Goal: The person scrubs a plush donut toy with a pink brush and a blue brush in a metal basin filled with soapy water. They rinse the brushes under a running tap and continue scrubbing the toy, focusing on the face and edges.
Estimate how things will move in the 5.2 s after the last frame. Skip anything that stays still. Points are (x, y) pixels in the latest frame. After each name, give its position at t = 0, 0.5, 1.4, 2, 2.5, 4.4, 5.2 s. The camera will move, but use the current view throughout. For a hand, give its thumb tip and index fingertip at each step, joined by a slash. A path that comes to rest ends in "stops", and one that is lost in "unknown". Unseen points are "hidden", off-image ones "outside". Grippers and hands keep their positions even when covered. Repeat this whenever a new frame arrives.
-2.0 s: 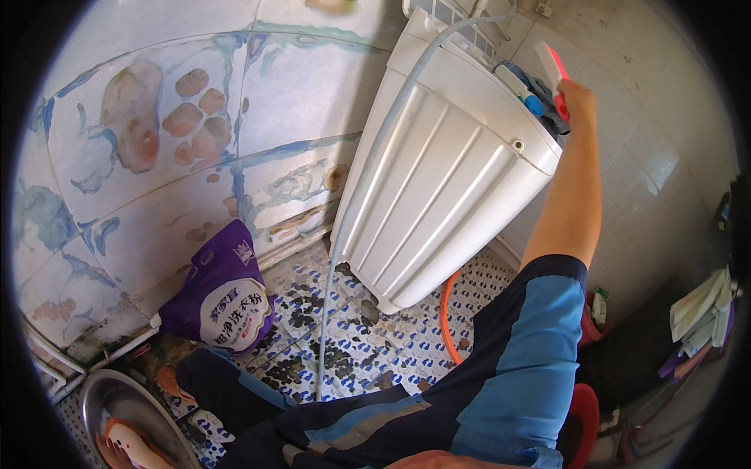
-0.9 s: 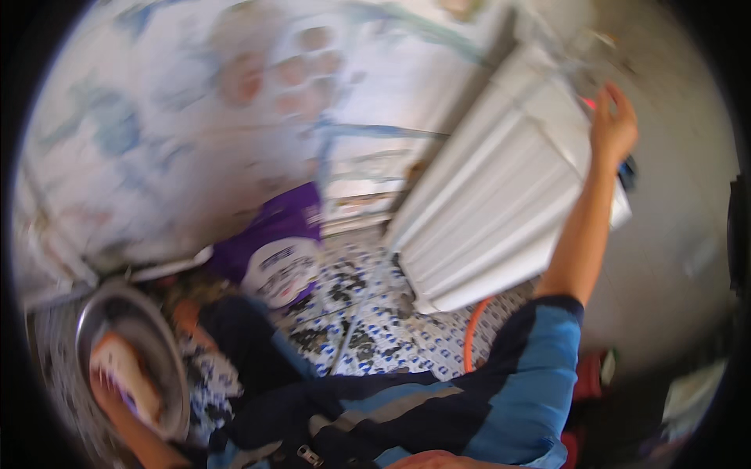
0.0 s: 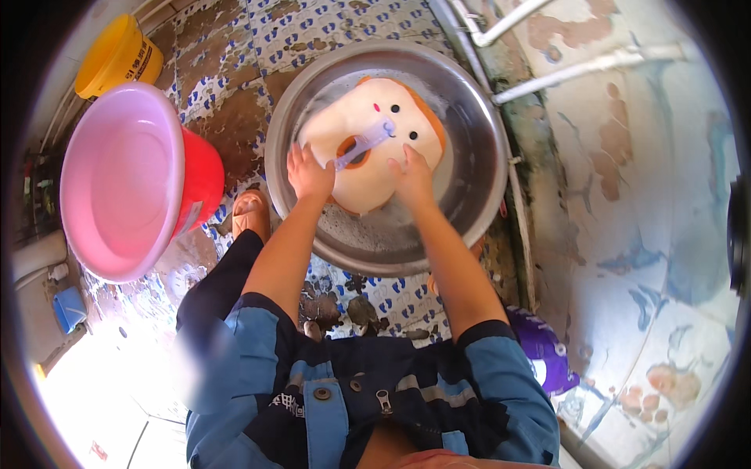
toast-shaped plush donut toy: (371, 143) (388, 137) (374, 144) (369, 150) (359, 146) (382, 195) (372, 170)
pale purple scrub brush: (365, 143) (379, 145) (460, 164) hidden hidden (522, 207) hidden
left hand: (330, 162)/(305, 143) (359, 173)/(332, 153) (345, 155)/(312, 128) (342, 161)/(307, 136) (332, 159)/(298, 137) (356, 107)/(381, 106) (383, 101)/(366, 105)
right hand: (388, 161)/(405, 142) (370, 159)/(389, 127) (449, 174)/(453, 170) (423, 181)/(432, 170) (416, 189)/(420, 186) (534, 231)/(531, 230) unknown

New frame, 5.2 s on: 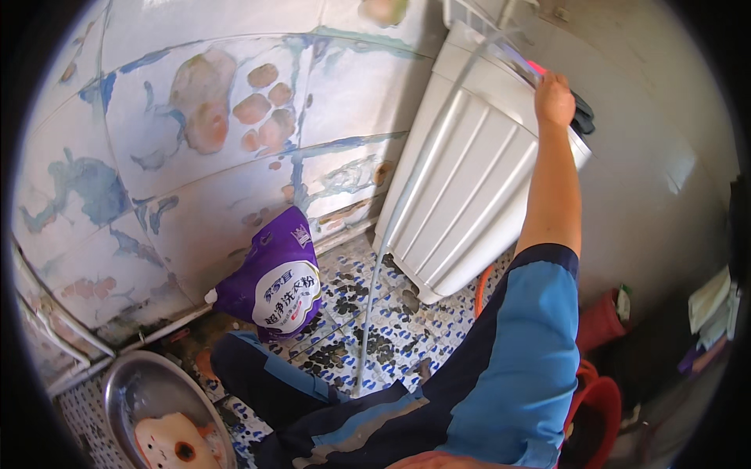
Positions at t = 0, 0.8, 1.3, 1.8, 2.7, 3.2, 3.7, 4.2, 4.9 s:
toast-shaped plush donut toy: (176, 446) (174, 451) (178, 451) (170, 451) (151, 449) (182, 464) outside outside outside
blue scrub brush with red grip: hidden hidden hidden hidden hidden (185, 400) (184, 423) (194, 458) (183, 429)
left hand: (129, 443)/(141, 448) outside outside (181, 465)/outside (152, 464)/(158, 464) outside outside outside outside

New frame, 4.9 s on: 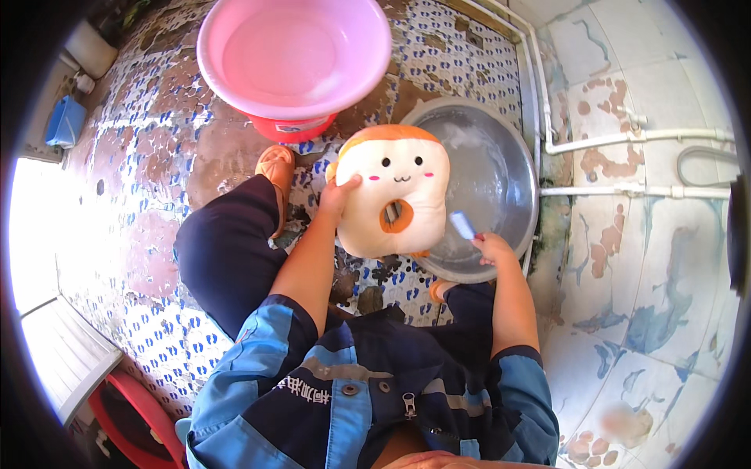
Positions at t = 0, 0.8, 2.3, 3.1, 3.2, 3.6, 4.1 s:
blue scrub brush with red grip: (466, 229) (343, 73) (417, 163) (396, 171) (399, 202) (386, 197) (430, 159)
right hand: (471, 241)/(475, 246) (354, 76)/(361, 77) (407, 182)/(416, 168) (392, 193)/(401, 172) (399, 218)/(408, 198) (391, 215)/(398, 195) (423, 171)/(434, 163)

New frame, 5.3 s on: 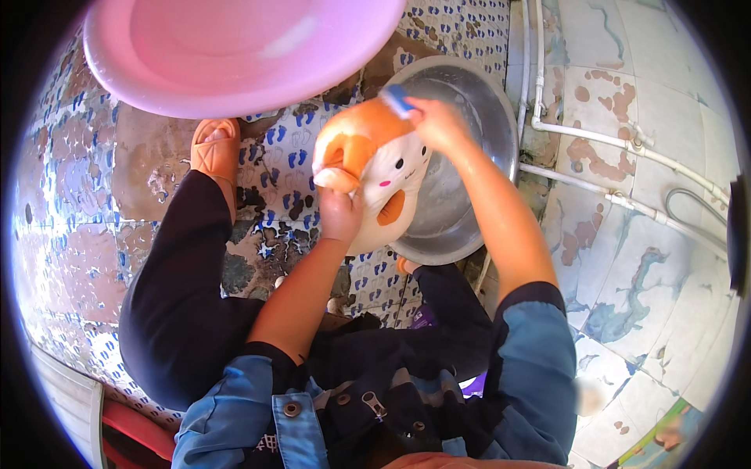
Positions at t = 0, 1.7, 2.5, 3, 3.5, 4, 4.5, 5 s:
toast-shaped plush donut toy: (372, 174) (367, 168) (364, 168) (365, 168) (365, 168) (367, 168) (365, 171) (370, 149)
blue scrub brush with red grip: (400, 104) (350, 169) (373, 197) (357, 198) (349, 159) (342, 113) (445, 127) (440, 67)
left hand: (358, 185)/(349, 174) (304, 156)/(319, 151) (325, 165)/(320, 154) (315, 160)/(318, 158) (315, 160)/(321, 162) (313, 159)/(317, 162) (309, 169)/(330, 162) (320, 174)/(342, 164)
right hand: (412, 115)/(406, 103) (351, 194)/(357, 168) (373, 206)/(383, 185) (360, 206)/(368, 182) (351, 185)/(359, 160) (347, 147)/(355, 122) (432, 138)/(426, 132) (426, 89)/(432, 80)

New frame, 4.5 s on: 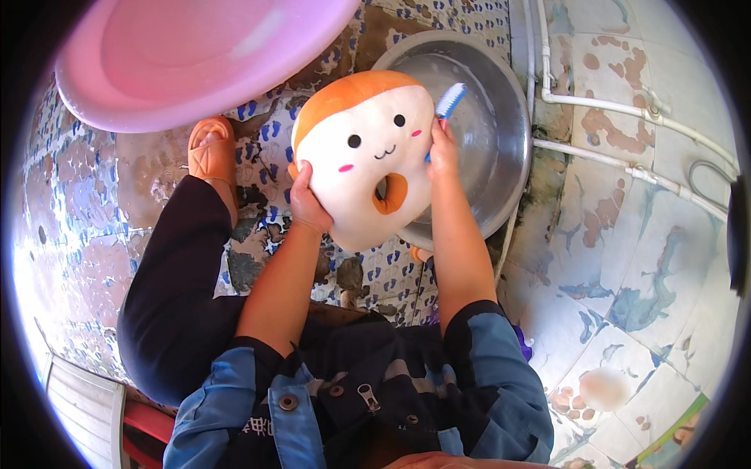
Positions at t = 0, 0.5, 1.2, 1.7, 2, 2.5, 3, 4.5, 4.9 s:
toast-shaped plush donut toy: (364, 157) (366, 134) (368, 141) (368, 135) (367, 132) (362, 133) (361, 130) (357, 137) (357, 136)
blue scrub brush with red grip: (448, 106) (432, 40) (292, 8) (369, 143) (338, 100) (331, 142) (306, 180) (327, 155) (272, 159)
left hand: (303, 160)/(327, 151) (315, 164)/(340, 152) (317, 165)/(335, 153) (316, 162)/(333, 150) (308, 156)/(324, 145) (312, 156)/(327, 146) (337, 165)/(341, 154) (259, 171)/(290, 147) (278, 167)/(298, 154)
right hand: (435, 117)/(429, 112) (420, 65)/(426, 55) outside (384, 165)/(384, 136) (350, 147)/(351, 119) (347, 161)/(344, 136) (342, 176)/(326, 158) (337, 185)/(338, 159) (290, 178)/(288, 157)

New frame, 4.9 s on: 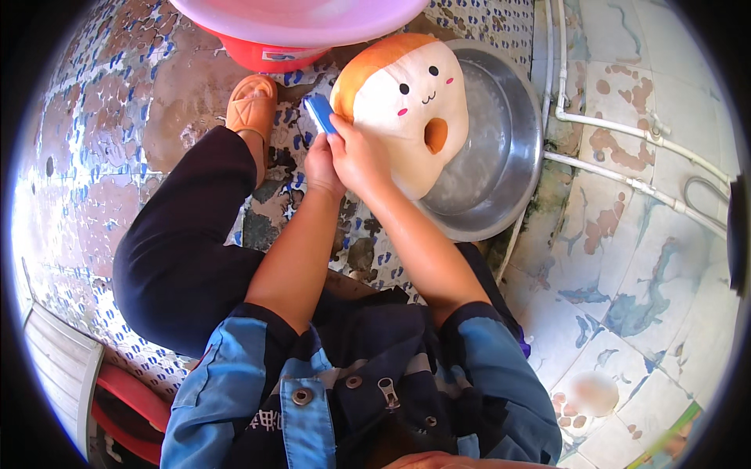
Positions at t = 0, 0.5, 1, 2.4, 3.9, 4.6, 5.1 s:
blue scrub brush with red grip: (322, 116) (380, 139) (339, 135) (433, 45) (354, 117) (361, 138) (423, 78)
left hand: (322, 127)/(342, 119) (318, 124)/(335, 114) (328, 127)/(341, 123) (354, 118)/(351, 119) (359, 131)/(356, 124) (348, 126)/(347, 121) (330, 135)/(342, 134)
right hand: (336, 135)/(336, 118) (379, 168)/(387, 143) (346, 152)/(348, 128) (421, 84)/(419, 67) (395, 114)/(387, 97) (397, 138)/(388, 116) (424, 102)/(433, 81)

